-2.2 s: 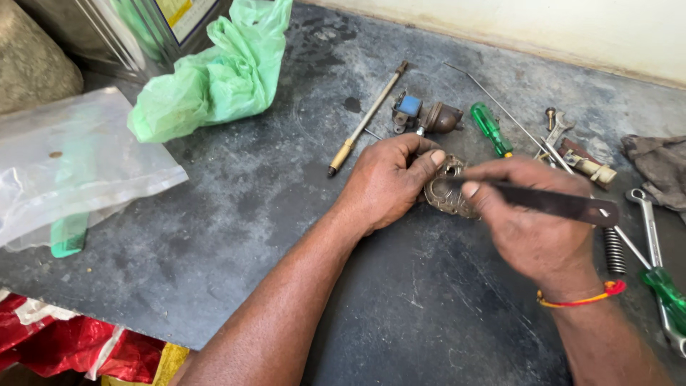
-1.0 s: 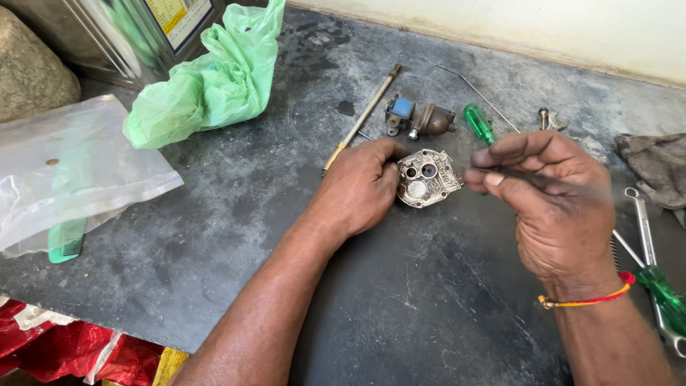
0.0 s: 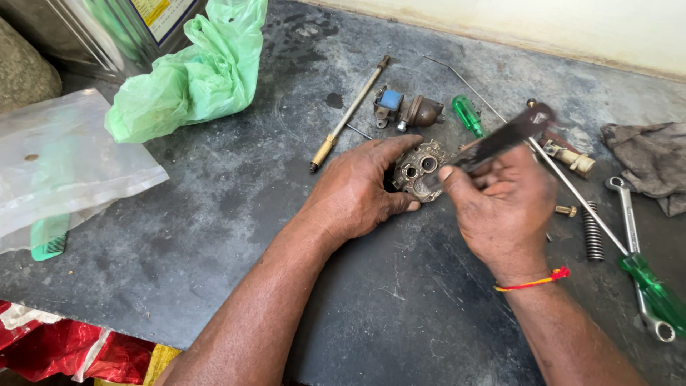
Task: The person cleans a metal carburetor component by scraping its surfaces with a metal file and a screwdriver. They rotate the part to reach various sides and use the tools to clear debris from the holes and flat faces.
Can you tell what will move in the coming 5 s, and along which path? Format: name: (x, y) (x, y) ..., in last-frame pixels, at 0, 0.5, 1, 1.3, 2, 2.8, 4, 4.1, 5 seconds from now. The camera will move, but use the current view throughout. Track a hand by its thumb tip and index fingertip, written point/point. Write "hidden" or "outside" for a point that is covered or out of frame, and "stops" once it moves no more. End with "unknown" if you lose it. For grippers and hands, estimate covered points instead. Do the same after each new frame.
flat dark hacksaw blade: (491, 145) (491, 145) (507, 144) (506, 145) (503, 144) (507, 141) (538, 136) (535, 135) (506, 149)
right hand: (446, 167)/(463, 152) (450, 167)/(465, 155) (460, 164)/(484, 144) (460, 161)/(484, 144) (458, 164)/(477, 147) (459, 161)/(479, 148) (481, 154)/(488, 142) (478, 156)/(490, 137) (457, 162)/(473, 145)

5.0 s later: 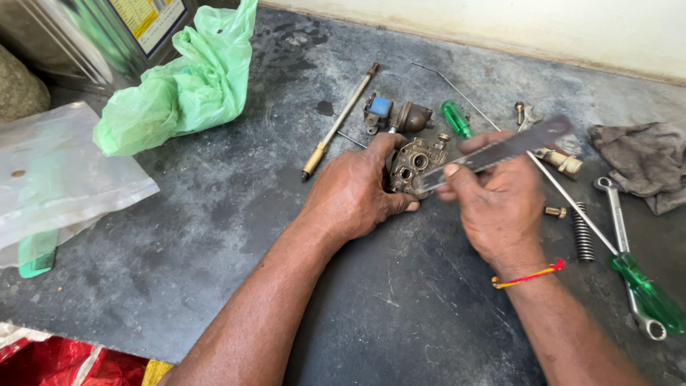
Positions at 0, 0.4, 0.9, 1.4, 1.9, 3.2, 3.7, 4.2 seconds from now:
flat dark hacksaw blade: (495, 152) (495, 150) (499, 146) (486, 160) (487, 168) (484, 163) (489, 164) (490, 162)
left hand: (413, 211)/(396, 143) (412, 208)/(397, 144) (408, 209)/(407, 141) (402, 193)/(409, 138) (401, 191)/(408, 138) (404, 189)/(410, 138) (403, 188)/(412, 141) (403, 185)/(413, 143)
right hand: (449, 166)/(464, 149) (452, 163)/(467, 148) (445, 166)/(450, 152) (437, 175)/(440, 162) (435, 176)/(440, 166) (434, 172)/(438, 163) (437, 172)/(442, 162) (437, 169)/(443, 160)

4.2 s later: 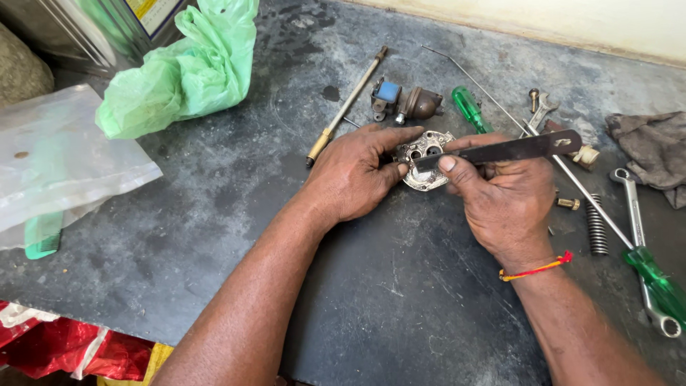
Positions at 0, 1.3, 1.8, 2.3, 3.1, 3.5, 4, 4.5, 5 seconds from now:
flat dark hacksaw blade: (498, 152) (491, 157) (497, 155) (491, 153) (493, 155) (488, 163) (492, 165) (498, 161) (497, 162)
right hand: (443, 160)/(449, 150) (438, 168)/(443, 158) stops

